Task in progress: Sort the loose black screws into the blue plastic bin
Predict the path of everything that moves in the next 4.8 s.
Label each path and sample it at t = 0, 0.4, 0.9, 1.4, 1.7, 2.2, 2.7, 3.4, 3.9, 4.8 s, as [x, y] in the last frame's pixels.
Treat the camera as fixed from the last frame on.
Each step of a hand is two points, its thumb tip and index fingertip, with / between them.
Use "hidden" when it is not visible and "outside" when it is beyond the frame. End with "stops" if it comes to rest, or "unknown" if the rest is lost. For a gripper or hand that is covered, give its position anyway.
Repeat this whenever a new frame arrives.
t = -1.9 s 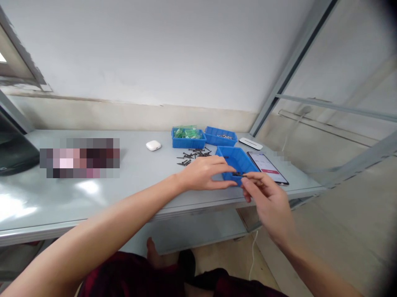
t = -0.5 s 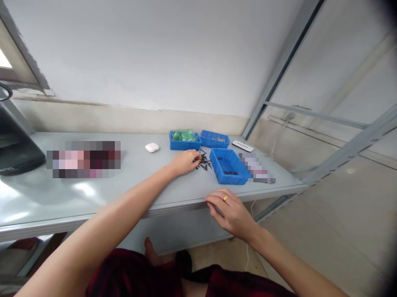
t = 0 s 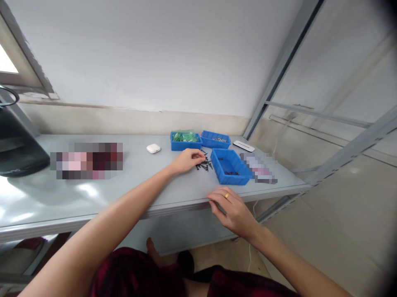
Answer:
black screw: [196, 156] [213, 184] [212, 193] [213, 190] [212, 189] [220, 183] [210, 193] [210, 194] [224, 178] [224, 176]
left hand: [205, 159]/[205, 161] [214, 183]/[216, 179] [214, 192]/[217, 188] [215, 187]/[214, 185] [214, 189]/[214, 186] [216, 182]/[218, 180] [210, 199]/[207, 186] [210, 200]/[206, 187] [223, 177]/[221, 173] [228, 174]/[223, 175]
right hand: [215, 203]/[205, 199] [225, 198]/[222, 188] [219, 200]/[212, 196] [216, 202]/[210, 197] [215, 203]/[209, 193] [223, 196]/[219, 187] [214, 197]/[208, 195] [213, 198]/[208, 198] [230, 181]/[227, 180] [225, 182]/[222, 175]

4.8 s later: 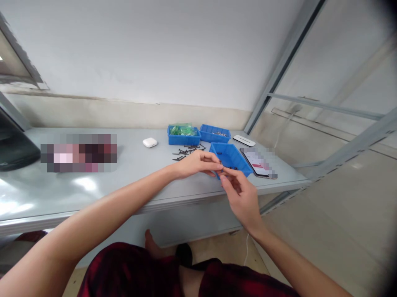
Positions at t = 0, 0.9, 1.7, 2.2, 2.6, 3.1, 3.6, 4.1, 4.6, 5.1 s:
black screw: hidden hidden hidden [195, 156] [209, 149] [218, 174] [217, 176] [215, 176] [216, 175] [223, 174]
left hand: [226, 168]/[220, 170] [221, 163]/[219, 168] [195, 159]/[198, 160] [191, 158]/[197, 158] [210, 148]/[209, 146] [222, 168]/[222, 168] [223, 171]/[222, 173] [220, 180]/[227, 174] [221, 182]/[221, 181] [222, 172]/[218, 177]
right hand: [223, 177]/[219, 169] [226, 179]/[222, 174] [206, 200]/[199, 193] [210, 203]/[202, 197] [222, 181]/[219, 172] [222, 178]/[217, 180] [217, 181]/[212, 185] [219, 186]/[216, 178] [222, 183]/[219, 180] [226, 181]/[225, 177]

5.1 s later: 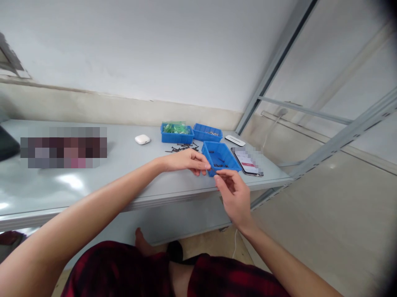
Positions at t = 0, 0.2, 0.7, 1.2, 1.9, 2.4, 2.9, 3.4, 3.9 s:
black screw: [213, 171] [213, 171] [208, 175] [216, 167] [215, 173] [215, 168] [229, 164] hidden hidden
left hand: [212, 168]/[209, 174] [211, 170]/[210, 173] [214, 173]/[211, 173] [212, 168]/[214, 170] [212, 174]/[211, 173] [212, 163]/[211, 167] [188, 157]/[188, 156] [188, 161]/[190, 162] [207, 176]/[208, 175]
right hand: [216, 178]/[216, 173] [215, 178]/[215, 174] [210, 181]/[209, 176] [219, 177]/[219, 170] [220, 173]/[218, 173] [220, 173]/[219, 173] [229, 165]/[227, 164] [224, 177]/[221, 171] [215, 179]/[213, 172]

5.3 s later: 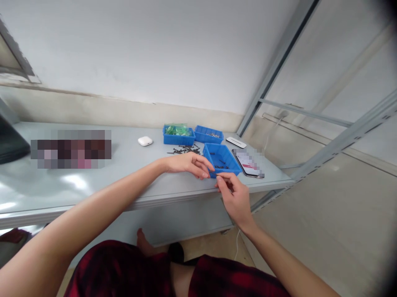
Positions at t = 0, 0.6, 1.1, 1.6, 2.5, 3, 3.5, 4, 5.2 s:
black screw: [216, 174] [213, 178] [212, 176] [208, 162] [195, 157] [195, 159] [193, 159] stops
left hand: [207, 177]/[213, 172] [210, 179]/[209, 179] [210, 180]/[213, 180] [207, 158]/[207, 155] [196, 155]/[195, 160] [195, 158]/[194, 162] [193, 158]/[192, 158] [196, 162]/[193, 163] [193, 157]/[192, 152]
right hand: [218, 178]/[216, 178] [217, 179]/[214, 178] [213, 182]/[211, 176] [209, 178]/[207, 169] [197, 160]/[195, 157] [197, 161]/[196, 158] [194, 164]/[191, 159] [197, 161]/[195, 155] [194, 162]/[190, 163]

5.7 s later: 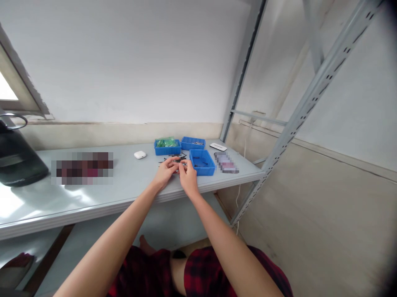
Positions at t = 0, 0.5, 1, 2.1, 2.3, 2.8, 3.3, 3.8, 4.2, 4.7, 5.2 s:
black screw: [179, 163] [178, 162] [177, 164] [177, 162] [178, 163] [178, 163] [181, 163] [179, 161] [180, 163] [176, 163] [198, 159]
left hand: [180, 166]/[180, 159] [178, 161]/[178, 163] [176, 161]/[175, 163] [175, 161]/[174, 163] [178, 160]/[177, 163] [180, 162]/[178, 163] [181, 164]/[181, 164] [177, 161]/[177, 159] [180, 164]/[178, 160] [173, 157]/[172, 154] [171, 165]/[170, 164]
right hand: [181, 164]/[179, 162] [182, 163]/[180, 162] [180, 165]/[178, 162] [180, 165]/[178, 163] [180, 165]/[178, 163] [180, 164]/[177, 163] [183, 163]/[181, 162] [183, 164]/[181, 164] [181, 165]/[177, 165] [178, 165]/[175, 164] [199, 158]/[198, 160]

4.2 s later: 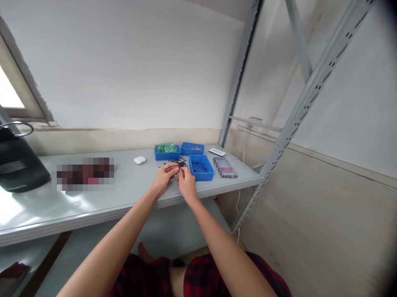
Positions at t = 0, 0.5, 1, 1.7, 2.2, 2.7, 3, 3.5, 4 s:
black screw: [179, 168] [176, 168] [197, 164] hidden hidden hidden hidden hidden hidden
left hand: [179, 169]/[178, 165] [172, 163]/[171, 159] [171, 170]/[169, 169] [170, 164]/[170, 165] [171, 169]/[173, 168] stops
right hand: [180, 170]/[176, 170] [178, 170]/[175, 169] [198, 163]/[197, 165] [175, 171]/[171, 169] [178, 171]/[175, 171] [178, 171]/[176, 169] [178, 173]/[175, 170] [177, 171]/[175, 172] [179, 170]/[177, 170]

